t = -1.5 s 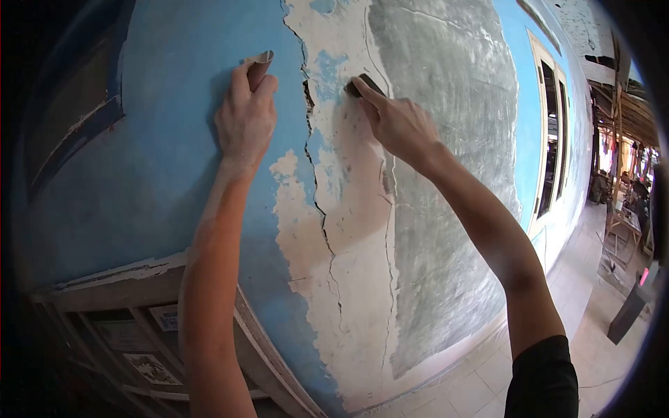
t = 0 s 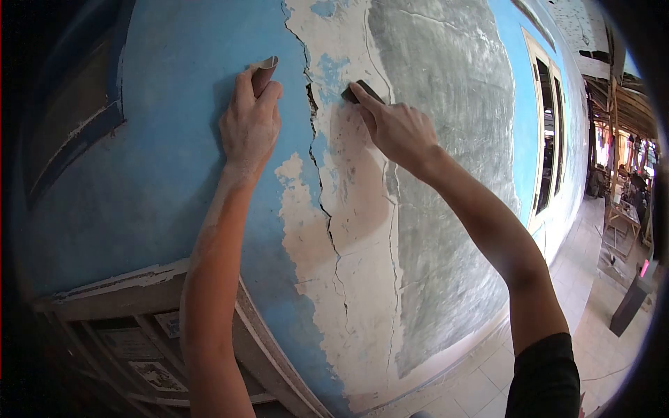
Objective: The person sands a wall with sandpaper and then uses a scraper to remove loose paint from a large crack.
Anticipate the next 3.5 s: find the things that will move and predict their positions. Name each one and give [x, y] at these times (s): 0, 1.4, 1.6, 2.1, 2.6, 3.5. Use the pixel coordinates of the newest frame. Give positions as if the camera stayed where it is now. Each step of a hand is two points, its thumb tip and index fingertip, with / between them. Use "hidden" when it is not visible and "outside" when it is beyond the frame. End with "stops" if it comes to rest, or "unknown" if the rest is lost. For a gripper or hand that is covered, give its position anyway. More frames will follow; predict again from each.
dark metal paint scraper: [362, 94] [382, 79] [384, 88] [379, 82] [381, 128] [370, 235]
right hand: [360, 105]/[358, 84] [384, 93]/[381, 76] [383, 99]/[381, 80] [380, 97]/[377, 79] [382, 137]/[377, 115] [365, 223]/[365, 242]

